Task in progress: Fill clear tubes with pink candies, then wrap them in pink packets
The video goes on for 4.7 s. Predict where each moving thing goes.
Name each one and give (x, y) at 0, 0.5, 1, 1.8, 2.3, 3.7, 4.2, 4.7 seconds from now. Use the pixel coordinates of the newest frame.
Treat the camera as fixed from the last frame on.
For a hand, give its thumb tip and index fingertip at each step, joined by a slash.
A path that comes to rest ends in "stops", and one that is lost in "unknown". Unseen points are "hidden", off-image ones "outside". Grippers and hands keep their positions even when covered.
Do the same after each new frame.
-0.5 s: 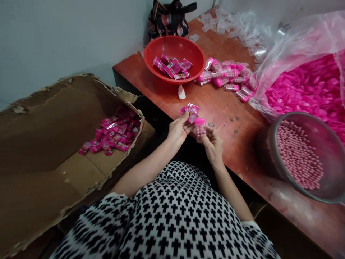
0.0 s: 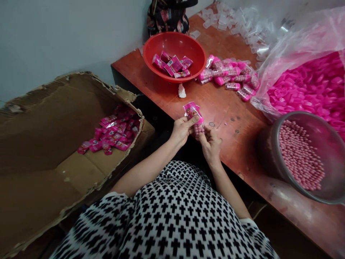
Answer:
pink packet: hidden hidden hidden (193, 110) (193, 110) (181, 105) (181, 100) (179, 100)
bunch of pink-capped candy tubes: (219, 71) (219, 71) (219, 71) (219, 71) (219, 71) (216, 74) (213, 100) (217, 98)
left hand: (200, 116)/(195, 119) (206, 122)/(203, 125) (200, 128)/(199, 132) (193, 112)/(196, 110) (193, 111)/(195, 109) (186, 107)/(183, 113) (184, 103)/(182, 109) (182, 103)/(179, 110)
right hand: (200, 133)/(201, 126) (201, 131)/(203, 125) (199, 127)/(203, 129) (203, 112)/(203, 116) (202, 113)/(201, 114) (202, 57)/(203, 53) (207, 98)/(206, 90) (234, 57)/(241, 60)

